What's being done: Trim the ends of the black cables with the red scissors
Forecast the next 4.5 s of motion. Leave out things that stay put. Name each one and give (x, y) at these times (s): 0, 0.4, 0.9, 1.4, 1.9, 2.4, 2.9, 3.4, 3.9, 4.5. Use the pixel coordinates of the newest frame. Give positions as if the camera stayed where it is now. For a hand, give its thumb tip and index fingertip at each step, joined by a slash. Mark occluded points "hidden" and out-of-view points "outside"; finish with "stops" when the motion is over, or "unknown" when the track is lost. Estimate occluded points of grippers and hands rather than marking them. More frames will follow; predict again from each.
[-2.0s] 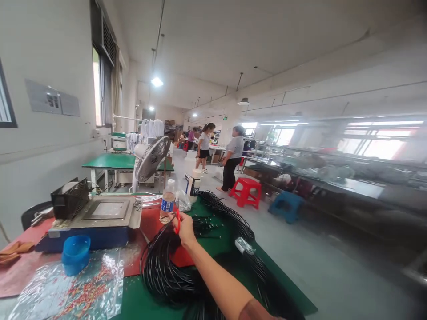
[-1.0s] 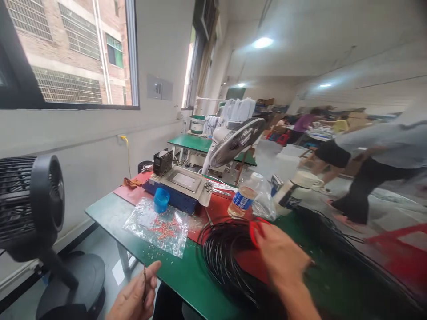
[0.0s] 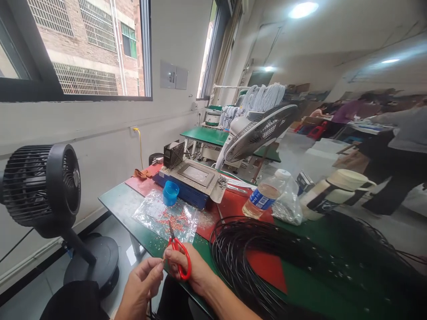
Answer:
red scissors: (178, 252) (181, 252) (182, 252) (182, 252) (176, 271) (180, 264) (185, 247) (185, 252) (183, 257) (182, 257)
single black cable: (150, 302) (154, 299) (159, 299) (162, 303) (149, 298) (149, 288) (159, 292) (162, 297) (166, 294) (165, 293)
left hand: (162, 260)/(164, 266) (167, 258)/(165, 261) (168, 259)/(167, 262) (172, 264)/(170, 263) (153, 250)/(154, 249) (163, 243)/(161, 243) (169, 255)/(169, 251) (173, 260)/(175, 262) (174, 261)/(177, 265) (172, 259)/(173, 260)
right hand: (167, 250)/(166, 259) (168, 256)/(169, 261) (169, 256)/(170, 262) (170, 259)/(173, 265) (165, 280)/(174, 275) (170, 264)/(188, 266) (176, 244)/(177, 260) (175, 258)/(181, 266) (175, 249)/(179, 271) (176, 250)/(178, 273)

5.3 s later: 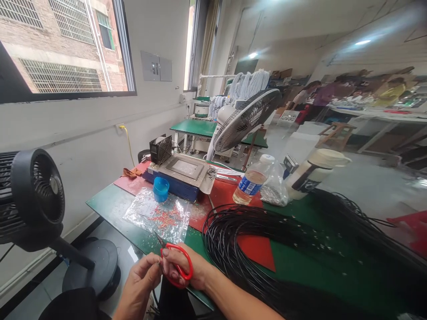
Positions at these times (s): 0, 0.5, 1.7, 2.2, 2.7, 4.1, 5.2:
red scissors: (173, 258) (172, 259) (172, 261) (171, 260) (170, 260) (163, 261) (171, 255)
single black cable: (155, 298) (155, 296) (156, 297) (155, 295) (154, 295) (135, 298) (141, 305)
left hand: (161, 261)/(165, 270) (161, 261)/(165, 268) (160, 261)/(163, 269) (157, 262)/(160, 265) (157, 260)/(159, 260) (141, 258)/(141, 249) (154, 261)/(154, 254)
right hand: (162, 250)/(164, 273) (162, 252)/(164, 272) (161, 252)/(165, 276) (159, 255)/(165, 277) (160, 258)/(165, 278) (161, 255)/(164, 254) (155, 264)/(157, 249)

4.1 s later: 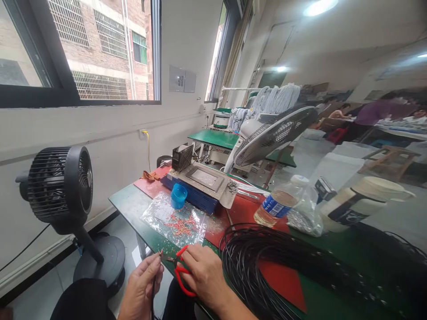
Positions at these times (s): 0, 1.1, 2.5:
red scissors: (181, 268) (190, 263) (193, 256)
single black cable: (153, 298) (159, 306) (173, 299)
left hand: (161, 259)/(160, 251) (173, 265)/(173, 259) (177, 268)/(180, 265)
right hand: (179, 261)/(182, 261) (175, 269)/(175, 254) (182, 261)/(178, 260)

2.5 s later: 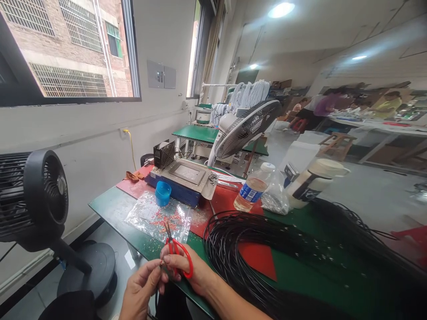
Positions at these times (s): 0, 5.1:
red scissors: (176, 252) (191, 164)
single black cable: (157, 298) (207, 198)
right hand: (165, 258)/(162, 258) (186, 164)/(188, 167)

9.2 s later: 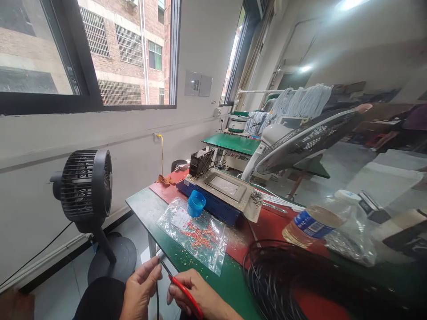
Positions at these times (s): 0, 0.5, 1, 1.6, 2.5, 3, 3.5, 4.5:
single black cable: (157, 299) (160, 300) (161, 299) (160, 304) (158, 309) (159, 309) (160, 310) (163, 307)
right hand: (169, 287)/(167, 305) (169, 283)/(167, 304) (170, 282)/(168, 302) (170, 278)/(168, 302) (169, 285)/(167, 317) stops

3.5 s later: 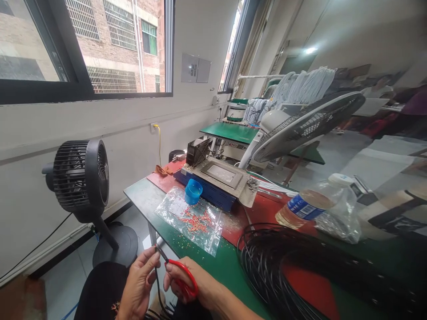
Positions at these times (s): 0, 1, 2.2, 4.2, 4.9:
red scissors: (175, 269) (176, 271) (189, 248) (184, 307) (186, 309)
bunch of black cables: hidden (166, 316) (166, 316) outside outside
left hand: (158, 254)/(157, 247) (160, 253)/(157, 247) (168, 259)/(164, 253) (161, 314)/(160, 316) (159, 305)/(159, 290)
right hand: (166, 263)/(166, 291) (165, 265)/(164, 292) (180, 240)/(172, 256) (189, 307)/(190, 297) (188, 317)/(185, 308)

